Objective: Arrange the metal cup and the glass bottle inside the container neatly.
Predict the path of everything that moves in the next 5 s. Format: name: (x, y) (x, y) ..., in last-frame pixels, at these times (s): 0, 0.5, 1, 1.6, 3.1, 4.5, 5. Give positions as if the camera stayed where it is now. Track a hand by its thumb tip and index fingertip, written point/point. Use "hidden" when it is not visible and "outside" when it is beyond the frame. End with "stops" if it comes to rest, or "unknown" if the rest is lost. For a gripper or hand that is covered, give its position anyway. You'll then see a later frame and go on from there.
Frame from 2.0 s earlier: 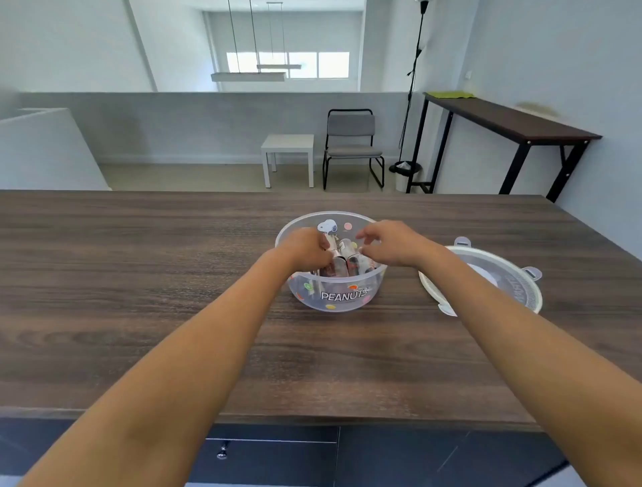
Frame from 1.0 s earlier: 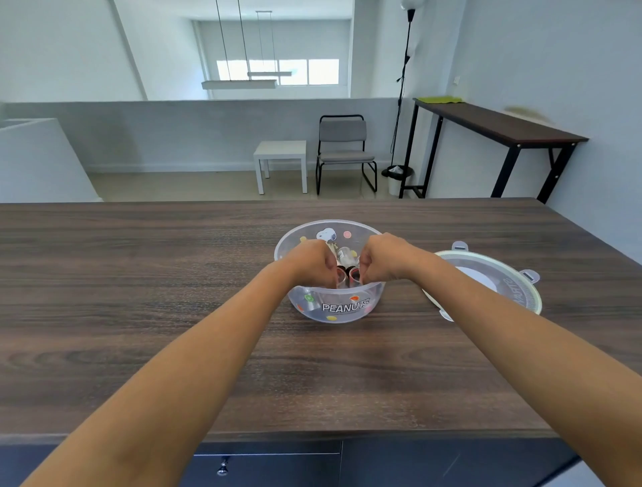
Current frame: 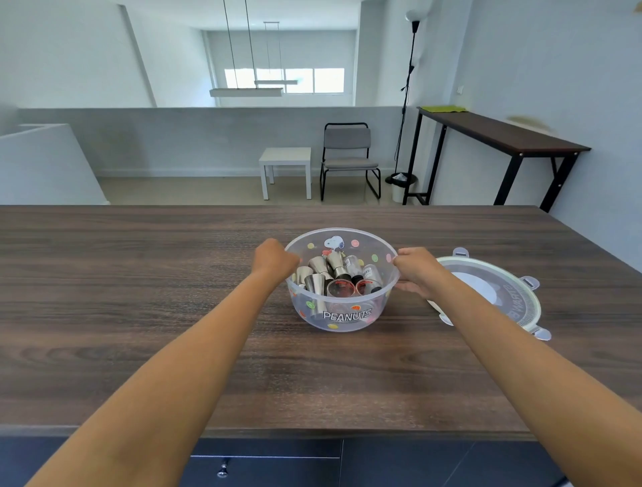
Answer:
clear Peanuts plastic container: (341, 280) (347, 299) (350, 331) stops
steel jigger cup: (317, 289) (317, 289) (317, 289) (318, 353) (313, 349) (313, 349) (308, 338)
steel jigger cup: (303, 277) (303, 277) (303, 277) hidden (304, 326) (312, 301) (315, 296)
steel jigger cup: (320, 268) (320, 268) (320, 268) (320, 268) (320, 268) (333, 295) (335, 291)
steel jigger cup: (337, 264) (337, 264) (337, 264) (348, 316) (364, 327) (364, 327) (356, 319)
left hand: (285, 261)/(282, 263) (281, 274)/(289, 277) (277, 298)/(284, 307) (320, 323)/(319, 316) (310, 306)/(310, 303) (318, 297)/(319, 280) (297, 312)/(292, 314)
right hand: (388, 260)/(387, 258) (403, 280)/(392, 285) (411, 313)/(397, 301) (345, 296)/(346, 289) (336, 290)/(328, 285) (344, 281)/(343, 278) (363, 305)/(361, 309)

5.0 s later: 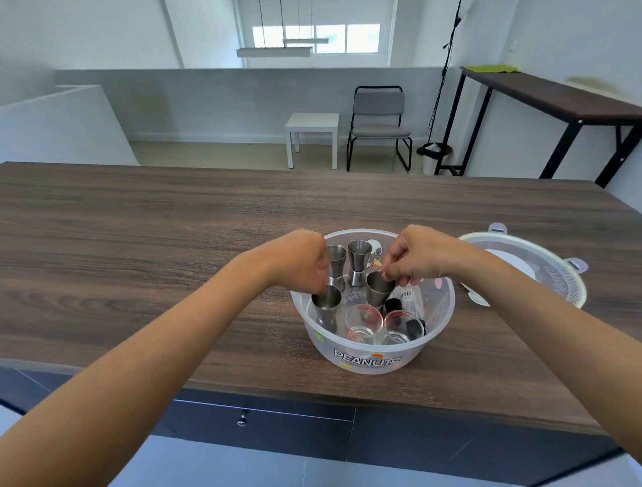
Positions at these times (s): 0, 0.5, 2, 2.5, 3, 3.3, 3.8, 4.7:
steel jigger cup: (327, 306) (322, 283) hidden (318, 269) stops
steel jigger cup: (378, 290) (376, 271) hidden (400, 267) stops
shot glass with red markings: (363, 324) (363, 324) (320, 308) stops
shot glass with red markings: (400, 328) (400, 328) (352, 299) (350, 278) (348, 287) (352, 293) stops
glass dropper bottle with black cap: (413, 306) (413, 306) (413, 306) (413, 306) (413, 306) (413, 306) (412, 318) (412, 319)
left hand: (316, 279)/(312, 280) (320, 257)/(311, 251) (308, 277)/(311, 276) (316, 274)/(308, 240) (305, 254)/(320, 253) (310, 250)/(322, 256) (380, 273)/(378, 262) (385, 304)/(374, 271)
right hand: (387, 277)/(384, 280) (393, 253)/(392, 261) (372, 280)/(369, 286) (365, 259)/(366, 269) (361, 270)/(365, 280) (383, 258)/(384, 270) (421, 311)/(392, 327) (414, 317)/(398, 325)

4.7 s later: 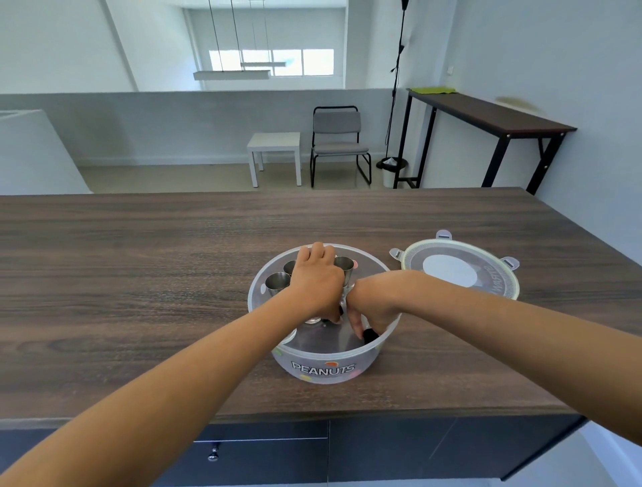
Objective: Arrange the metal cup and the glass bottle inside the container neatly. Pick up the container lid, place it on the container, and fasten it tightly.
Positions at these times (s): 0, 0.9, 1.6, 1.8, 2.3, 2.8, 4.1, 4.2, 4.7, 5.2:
round clip-on container lid: (459, 273) (459, 273) (459, 273) (459, 273) (459, 273) (459, 273) (458, 277) (462, 277) (501, 222) (415, 172)
glass dropper bottle with black cap: (339, 306) (326, 297) (336, 293) stops
glass dropper bottle with black cap: (368, 327) (363, 327) (364, 288) (360, 288) (360, 288) (363, 291) stops
left hand: (344, 316)/(332, 284) (318, 281)/(322, 277) (335, 276)/(333, 271) (337, 272)/(332, 272) (333, 273)/(335, 268) (335, 266)/(337, 255) (427, 262)/(407, 264) (429, 262)/(415, 264) (467, 176)/(439, 214) (276, 145)/(326, 191)
right hand: (370, 325)/(356, 335) (367, 329)/(352, 338) (361, 281)/(366, 265) (358, 277)/(361, 264) (355, 270)/(361, 262) (357, 270)/(362, 253) (519, 280)/(511, 278) (522, 282)/(516, 276) (565, 222)/(553, 217) (485, 181)/(492, 174)

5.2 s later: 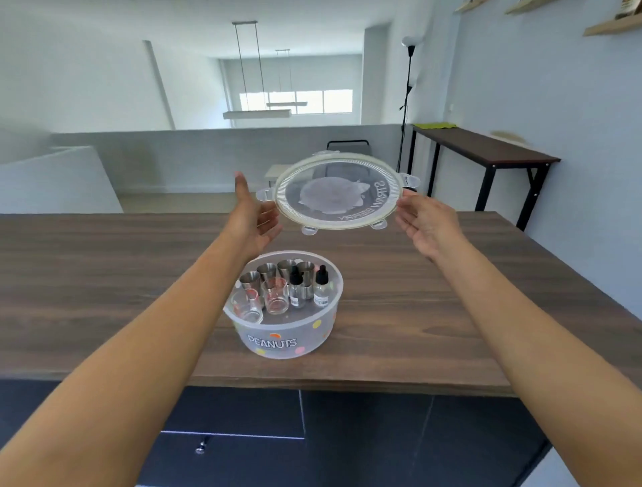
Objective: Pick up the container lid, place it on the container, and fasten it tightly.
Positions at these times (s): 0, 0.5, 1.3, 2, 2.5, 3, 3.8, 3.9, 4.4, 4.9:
round clip-on container lid: (338, 191) (276, 222) (276, 283) (280, 281) (277, 282) (278, 283) (276, 283) (280, 283) stops
left hand: (236, 172)/(278, 206) (206, 224)/(207, 228) (210, 296)/(217, 291) (229, 284)/(222, 285) (292, 269)/(288, 255) (296, 275)/(292, 257) (292, 270)/(294, 257) (286, 264)/(293, 254) (275, 268)/(280, 252) (274, 271)/(280, 254)
right hand: (397, 198)/(399, 193) (344, 207)/(341, 220) (334, 278)/(334, 274) (335, 271)/(328, 268) (341, 280)/(343, 272) (324, 283)/(335, 276) (299, 305)/(319, 272) (284, 323)/(291, 286) (276, 326)/(267, 304) (276, 329)/(270, 308)

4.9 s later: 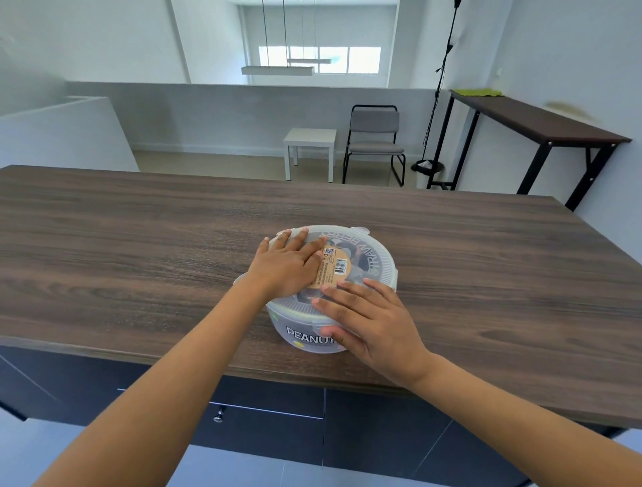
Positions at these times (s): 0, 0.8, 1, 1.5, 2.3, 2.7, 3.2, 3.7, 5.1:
round clip-on container lid: (329, 270) (324, 270) (324, 269) (325, 270) (323, 270) (324, 272) (319, 270) (313, 271) (319, 268)
left hand: (318, 252)/(323, 232) (294, 229)/(291, 245) (293, 229)/(287, 247) (281, 229)/(279, 236) (258, 277)/(257, 282) (254, 270)/(246, 278) (259, 244)/(259, 264) (330, 252)/(322, 230) (237, 254)/(278, 265)
right hand: (326, 325)/(318, 298) (331, 299)/(309, 268) (329, 301)/(311, 268) (331, 297)/(312, 266) (329, 300)/(308, 269) (314, 300)/(303, 266) (298, 282)/(305, 251) (382, 252)/(377, 253) (366, 259)/(387, 254)

